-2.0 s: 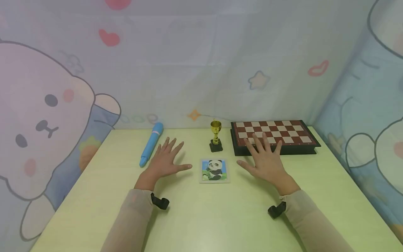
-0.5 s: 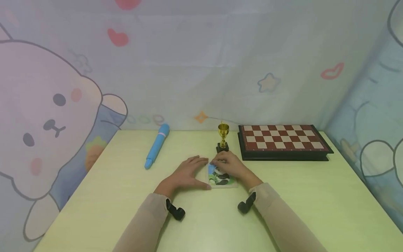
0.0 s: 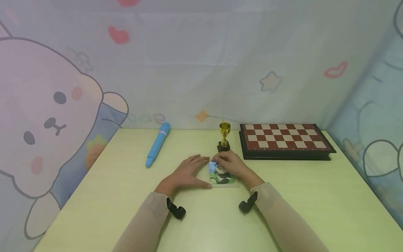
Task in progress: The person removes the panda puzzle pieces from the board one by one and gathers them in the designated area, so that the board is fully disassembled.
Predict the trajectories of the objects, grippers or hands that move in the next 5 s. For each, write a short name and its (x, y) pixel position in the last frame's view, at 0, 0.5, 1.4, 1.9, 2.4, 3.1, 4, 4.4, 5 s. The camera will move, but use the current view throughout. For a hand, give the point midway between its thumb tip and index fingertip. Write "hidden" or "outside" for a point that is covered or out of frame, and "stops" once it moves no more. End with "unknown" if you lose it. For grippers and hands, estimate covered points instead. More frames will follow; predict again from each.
blue corner puzzle piece: (213, 166) (214, 162) (244, 167) (243, 167) (242, 168) hidden hidden hidden hidden
right hand: (212, 157) (211, 158) (238, 161) (237, 161) (237, 162) (215, 160) (211, 163) stops

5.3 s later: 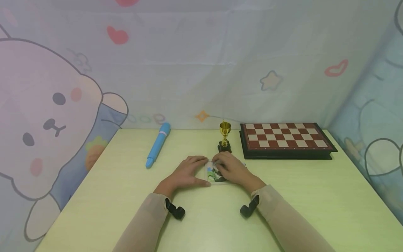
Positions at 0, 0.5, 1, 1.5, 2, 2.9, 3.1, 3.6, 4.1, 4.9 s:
panda face puzzle piece: (218, 165) (217, 164) (217, 163) (217, 162) (219, 162) (219, 159) (227, 159) (259, 164) (258, 166) (257, 167)
right hand: (212, 161) (214, 160) (212, 160) (212, 159) (213, 161) (214, 156) (221, 157) (251, 161) stops

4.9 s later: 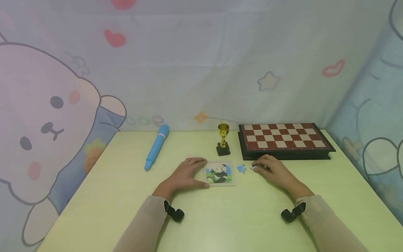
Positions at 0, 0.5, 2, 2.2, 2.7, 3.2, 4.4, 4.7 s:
blue puzzle piece with panda ear: (227, 167) (227, 167) (226, 168) (226, 168) (226, 168) (225, 167) (234, 166) (253, 168)
right hand: (249, 165) (249, 161) (220, 167) (220, 167) (220, 166) (219, 166) (227, 164) (245, 166)

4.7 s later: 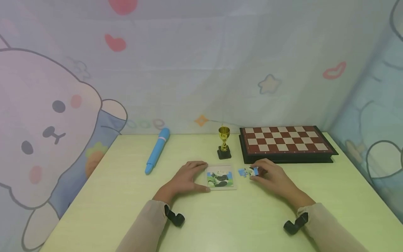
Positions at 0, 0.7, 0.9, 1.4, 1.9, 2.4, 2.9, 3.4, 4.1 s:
blue puzzle piece with panda ear: (254, 171) (275, 171) stops
right hand: (246, 170) (267, 169) (266, 168) (264, 169) (263, 169) (230, 172) (208, 173) stops

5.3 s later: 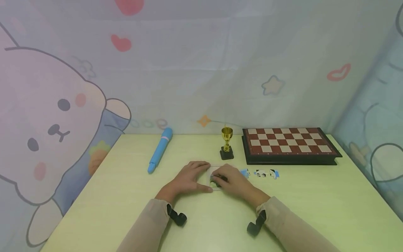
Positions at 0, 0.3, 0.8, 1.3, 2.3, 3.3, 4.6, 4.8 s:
blue and green puzzle piece: (215, 176) (216, 175) (230, 175) (251, 178) (248, 181) (248, 182) hidden hidden
right hand: (210, 174) (212, 173) (224, 173) (245, 176) (244, 178) (244, 178) (217, 172) (218, 172)

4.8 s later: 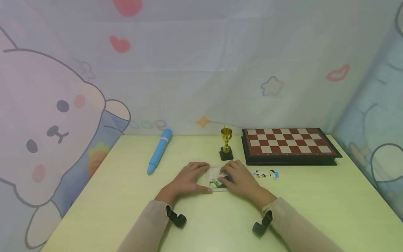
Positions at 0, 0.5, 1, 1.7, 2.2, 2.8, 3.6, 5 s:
black and white puzzle piece: (223, 176) (223, 176) (223, 176) (224, 175) (223, 174) (222, 175) (256, 176) (264, 185)
right hand: (217, 173) (218, 172) (218, 172) (219, 170) (217, 170) (217, 172) (249, 172) (259, 179)

